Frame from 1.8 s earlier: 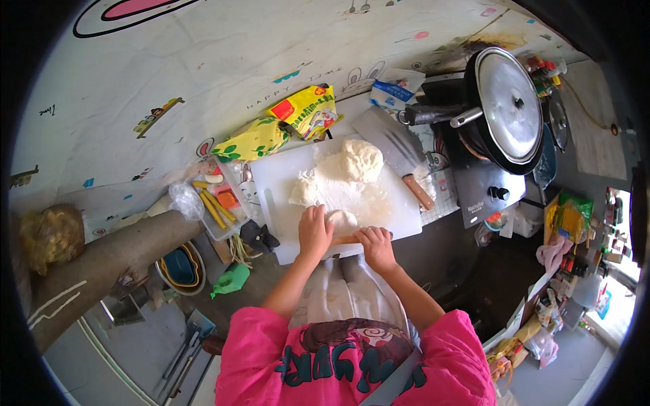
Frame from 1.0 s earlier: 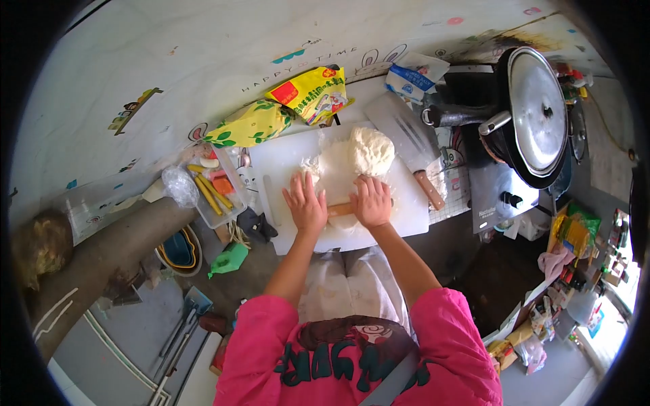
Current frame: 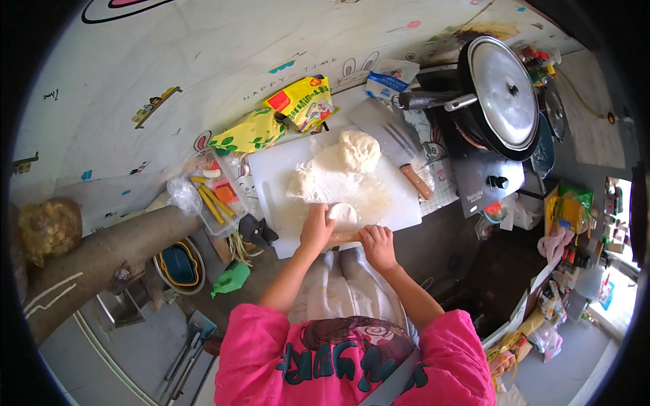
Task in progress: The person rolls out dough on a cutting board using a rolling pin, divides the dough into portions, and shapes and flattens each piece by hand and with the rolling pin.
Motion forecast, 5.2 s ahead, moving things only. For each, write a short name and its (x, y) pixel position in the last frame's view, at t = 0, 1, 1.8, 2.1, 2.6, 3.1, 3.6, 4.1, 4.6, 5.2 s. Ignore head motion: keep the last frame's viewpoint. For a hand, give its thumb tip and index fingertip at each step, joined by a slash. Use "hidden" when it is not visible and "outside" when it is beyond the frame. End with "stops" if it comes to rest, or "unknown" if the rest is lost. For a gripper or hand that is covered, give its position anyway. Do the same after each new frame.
wooden rolling pin: (343, 238) (339, 212) (337, 250) (339, 241) (339, 214) (340, 211) (341, 229) (337, 205) (339, 232) (337, 256)
flattened dough round: (342, 215) (340, 214) (342, 224) (342, 219) (340, 218) (340, 218) (340, 218) (340, 218) (340, 218) (351, 226)
left hand: (333, 220)/(326, 209) (317, 199)/(311, 180) (339, 215)/(343, 205) (331, 221)/(321, 211) (323, 199)/(315, 176) (322, 197)/(314, 176) (328, 233)/(317, 209) (322, 186)/(309, 163) (328, 232)/(317, 207) (350, 222)/(348, 213)
right hand: (363, 239)/(361, 231) (357, 204)/(368, 189) (355, 251)/(353, 241) (362, 242)/(359, 232) (355, 208)/(365, 197) (353, 200)/(366, 180) (349, 242)/(362, 215) (353, 186)/(369, 170) (351, 242)/(361, 221) (356, 258)/(353, 249)

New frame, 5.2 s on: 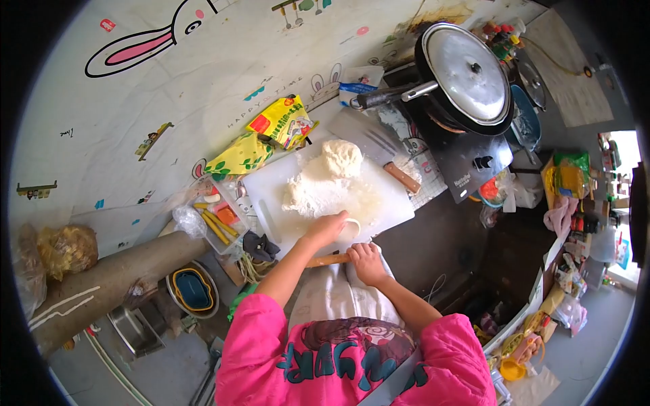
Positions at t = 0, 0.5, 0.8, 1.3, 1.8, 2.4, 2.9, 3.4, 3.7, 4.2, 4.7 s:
wooden rolling pin: (335, 259) (339, 228) (336, 215) (331, 204) (345, 228) (339, 257) (329, 221) (325, 202) (329, 209) (340, 216) (336, 244)
flattened dough round: (345, 228) (335, 216) (335, 216) (335, 216) (335, 216) (343, 219) (330, 218) (330, 218) (330, 218) (335, 223) (312, 206)
left hand: (343, 225)/(340, 217) (319, 223)/(305, 205) (315, 208)/(299, 192) (306, 192)/(289, 176) (329, 232)/(315, 211) (334, 218)/(329, 210) (303, 223)/(283, 210) (283, 190)/(261, 184) (294, 208)/(268, 204) (325, 237)/(321, 217) (307, 208)/(306, 201)
right hand: (354, 259)/(350, 251) (358, 228)/(355, 219) (350, 201)/(353, 195) (346, 174)/(357, 170) (360, 225)/(365, 215) (357, 253)/(353, 247) (348, 219)/(346, 208) (357, 169)/(363, 167) (361, 177)/(367, 177) (357, 197)/(360, 193) (358, 232)/(354, 227)

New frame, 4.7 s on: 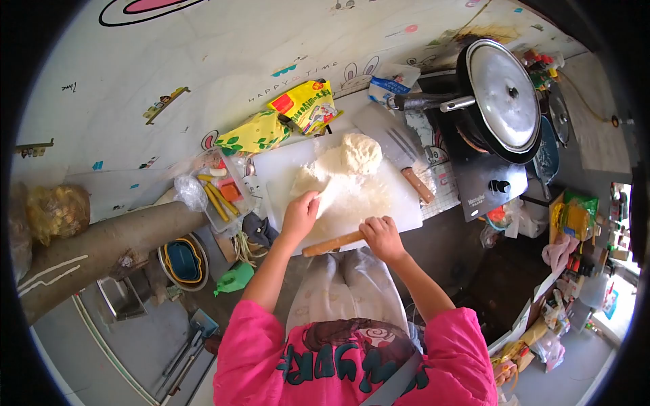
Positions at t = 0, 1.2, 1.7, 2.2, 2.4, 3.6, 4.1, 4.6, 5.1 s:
wooden rolling pin: (340, 242) (350, 260) (346, 252) (334, 214) (329, 200) (344, 249) (338, 253) (340, 224) (337, 199)
flattened dough round: (323, 199) (358, 211) (337, 215) (337, 215) (337, 215) (342, 213) (347, 217) (335, 213) (335, 213)
left hand: (318, 200)/(317, 193) (361, 222)/(362, 215) (312, 226)/(305, 220) (307, 210)/(284, 198) (296, 192)/(272, 182) (339, 213)/(335, 197) (345, 216)/(344, 205) (316, 222)/(299, 200) (309, 181)/(289, 163)
right hand: (365, 234)/(362, 228) (366, 258)/(366, 252) (366, 248)/(366, 242) (351, 205)/(350, 193) (344, 183)/(338, 173) (362, 252)/(358, 242) (358, 254)/(352, 245) (365, 226)/(360, 215) (357, 185)/(363, 183)

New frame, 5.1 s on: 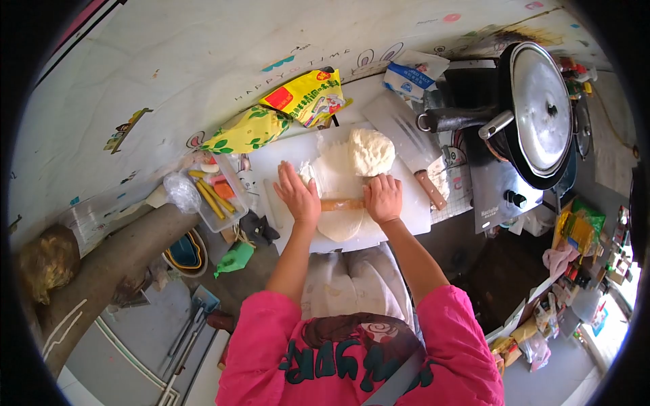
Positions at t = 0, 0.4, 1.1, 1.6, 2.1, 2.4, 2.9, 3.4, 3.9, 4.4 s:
wooden rolling pin: (342, 204) (348, 220) (346, 257) (340, 268) (343, 236) (348, 216) (352, 208) (344, 238) (345, 228) (347, 231)
flattened dough round: (339, 219) (339, 219) (342, 219) (357, 219) (344, 216) stops
small dough lump: (309, 178) (307, 178) (333, 170) stops
left hand: (311, 181)/(288, 163) (314, 198)/(314, 182) (337, 212)/(338, 194) (353, 211)/(352, 200) (314, 221)/(301, 203) (322, 198)/(303, 176) (322, 184)/(299, 163) (323, 241)/(310, 217) (324, 218)/(312, 194) (329, 221)/(321, 196)
right hand: (364, 188)/(371, 187) (366, 225)/(367, 215) (368, 255)/(363, 247) (356, 265)/(351, 256) (368, 235)/(366, 225) (371, 205)/(375, 198) (380, 187)/(392, 175) (360, 253)/(375, 228) (358, 230)/(376, 205) (362, 235)/(375, 212)

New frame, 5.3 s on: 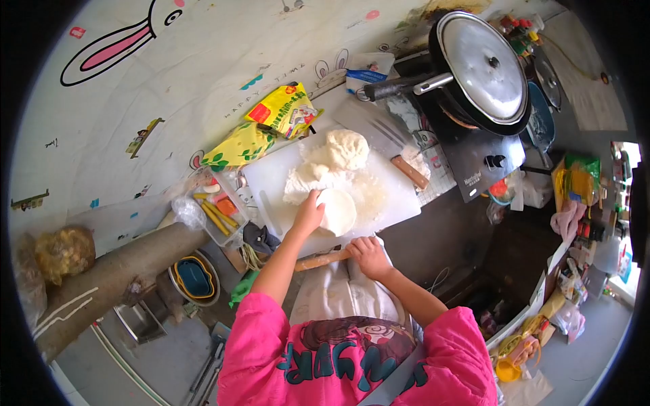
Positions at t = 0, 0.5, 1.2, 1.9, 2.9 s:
wooden rolling pin: (329, 259) (325, 223) (323, 215) (334, 191) (397, 188)
flattened dough round: (335, 212) (323, 219) stops
left hand: (325, 205)/(322, 193) (306, 219)/(292, 199) (308, 206)/(288, 185) (311, 227)/(298, 208) (507, 172)/(496, 152)
right hand: (355, 255)/(349, 246) (350, 225)/(347, 214) (344, 217)/(345, 198) (362, 201)/(358, 189) (505, 166)/(510, 158)

